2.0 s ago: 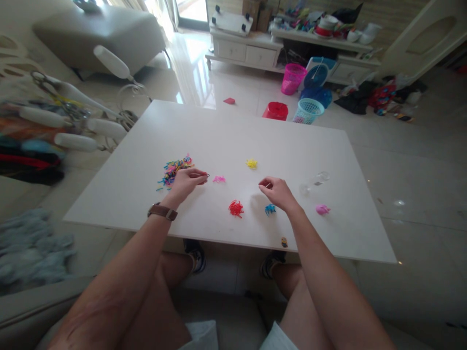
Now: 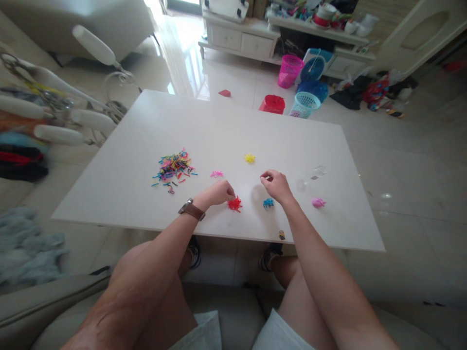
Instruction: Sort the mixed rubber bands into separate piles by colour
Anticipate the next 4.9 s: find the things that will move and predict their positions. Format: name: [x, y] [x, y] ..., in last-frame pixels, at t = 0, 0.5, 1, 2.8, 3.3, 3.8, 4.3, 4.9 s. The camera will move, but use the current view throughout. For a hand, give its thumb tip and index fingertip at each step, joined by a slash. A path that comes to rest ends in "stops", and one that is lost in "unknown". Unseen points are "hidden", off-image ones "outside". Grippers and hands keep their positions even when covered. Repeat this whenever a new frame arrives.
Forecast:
blue rubber band: hidden hidden hidden hidden [235, 180] [244, 183] [258, 178] [267, 191]
left hand: [232, 200]/[234, 202] [197, 180]/[199, 178] [187, 182]/[192, 179] [196, 183]/[200, 183] [234, 185]/[231, 182] [244, 183]/[241, 181] [241, 181]/[239, 179] [243, 182]/[242, 181]
right hand: [263, 179]/[260, 180] [261, 179]/[259, 181] [259, 179]/[258, 182] [255, 186]/[254, 188] [239, 185]/[239, 183] [244, 181]/[244, 183] [259, 179]/[259, 181] [266, 192]/[266, 192]

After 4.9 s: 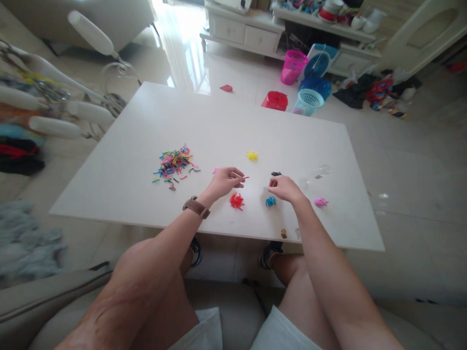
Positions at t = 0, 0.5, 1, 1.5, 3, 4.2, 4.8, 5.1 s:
red rubber band: [246, 178] [247, 182] [235, 192] hidden hidden hidden hidden hidden
black rubber band: hidden hidden hidden hidden [204, 170] [256, 175] [284, 175] [279, 177]
left hand: [246, 179]/[244, 179] [248, 184]/[246, 181] [231, 192]/[235, 191] [189, 175]/[192, 169] [207, 172]/[205, 169] [216, 179]/[213, 177] [210, 166]/[209, 164] [206, 165]/[206, 163]
right hand: [268, 190]/[268, 190] [249, 184]/[250, 183] [252, 184]/[252, 184] [254, 183]/[253, 184] [254, 183]/[253, 186] [257, 176]/[258, 174] [285, 174]/[284, 173] [282, 178]/[281, 177]

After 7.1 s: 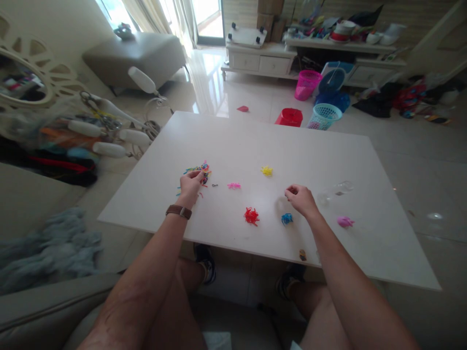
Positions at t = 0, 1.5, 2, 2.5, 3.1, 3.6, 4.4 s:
black rubber band: hidden [259, 188] [260, 190] [259, 186] [293, 183] [296, 190] hidden
left hand: [204, 171]/[203, 172] [247, 192]/[249, 187] [258, 189]/[256, 190] [252, 186]/[248, 188] [247, 188]/[252, 188] [246, 186]/[253, 188] [262, 198]/[261, 197]
right hand: [287, 192]/[285, 195] [263, 188]/[262, 191] [262, 190]/[261, 193] [269, 187]/[270, 190] [294, 185]/[293, 186] [295, 192]/[294, 192] [260, 197]/[261, 198]

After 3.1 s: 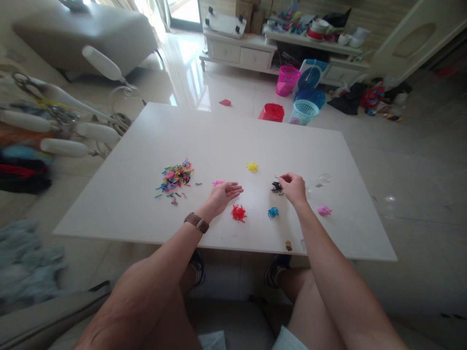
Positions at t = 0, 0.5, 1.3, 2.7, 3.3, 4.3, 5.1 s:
left hand: [233, 186]/[237, 185] [232, 183]/[239, 184] [249, 195]/[247, 194] [249, 193]/[247, 192] [240, 191]/[241, 193] stops
right hand: [278, 179]/[277, 180] [280, 186]/[279, 186] [247, 194]/[247, 194] [248, 191]/[247, 191] [251, 188]/[251, 190] [246, 193]/[245, 195] [250, 191]/[249, 194]

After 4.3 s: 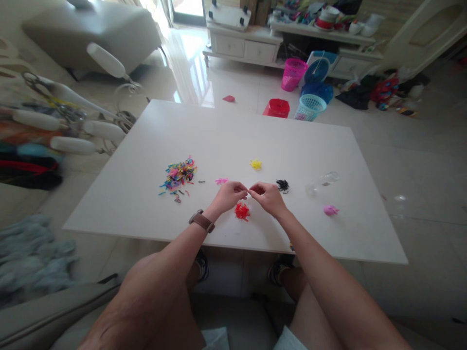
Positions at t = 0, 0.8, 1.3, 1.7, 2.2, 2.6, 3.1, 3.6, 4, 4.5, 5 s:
red rubber band: [248, 192] [248, 190] [248, 191] [246, 201] [246, 203] hidden hidden hidden hidden hidden hidden
pink rubber band: hidden [243, 192] [244, 193] [238, 189] [228, 182] hidden hidden hidden hidden hidden hidden
red rubber band: hidden hidden hidden hidden hidden hidden hidden hidden hidden [199, 172] [210, 175]
left hand: [247, 193]/[248, 194] [243, 193]/[245, 194] [244, 193]/[246, 195] [238, 190]/[241, 191] [224, 186]/[226, 186] [191, 186]/[193, 180] [190, 182]/[191, 177] [188, 178]/[188, 176] [188, 178]/[187, 176] [199, 174]/[199, 172] [201, 182]/[204, 180]
right hand: [249, 192]/[249, 193] [254, 189]/[253, 192] [251, 191]/[250, 194] [248, 200]/[246, 202] [249, 201]/[247, 202] [251, 199]/[250, 201] [253, 199]/[250, 202] [253, 199]/[251, 202] [253, 200]/[251, 203] stops

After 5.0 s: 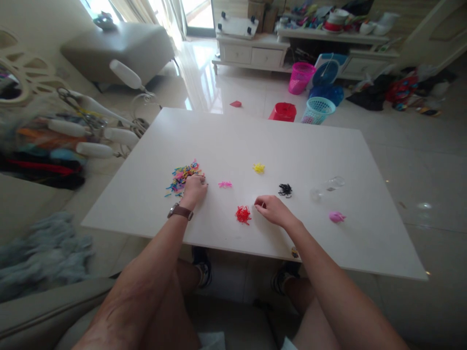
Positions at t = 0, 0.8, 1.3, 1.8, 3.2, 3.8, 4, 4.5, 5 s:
black rubber band: hidden [233, 182] [249, 194] [294, 188] hidden hidden hidden hidden hidden
red rubber band: [213, 179] [232, 184] [248, 194] [242, 194] hidden hidden hidden hidden hidden
dark rubber band: hidden hidden hidden hidden hidden hidden [183, 174] [188, 174] [243, 186]
left hand: [204, 185]/[208, 183] [235, 186]/[230, 186] [251, 196]/[245, 194] [241, 196]/[241, 193] [191, 183]/[189, 179] [187, 174]/[183, 172] [185, 173]/[184, 173] [191, 174]/[187, 173] [243, 186]/[239, 183]
right hand: [258, 206]/[255, 209] [250, 196]/[249, 198] [251, 192]/[251, 193] [294, 188]/[295, 191] [282, 187]/[283, 190] [280, 188]/[280, 191] [280, 188]/[280, 192] [279, 189]/[278, 192] [252, 192]/[252, 194]

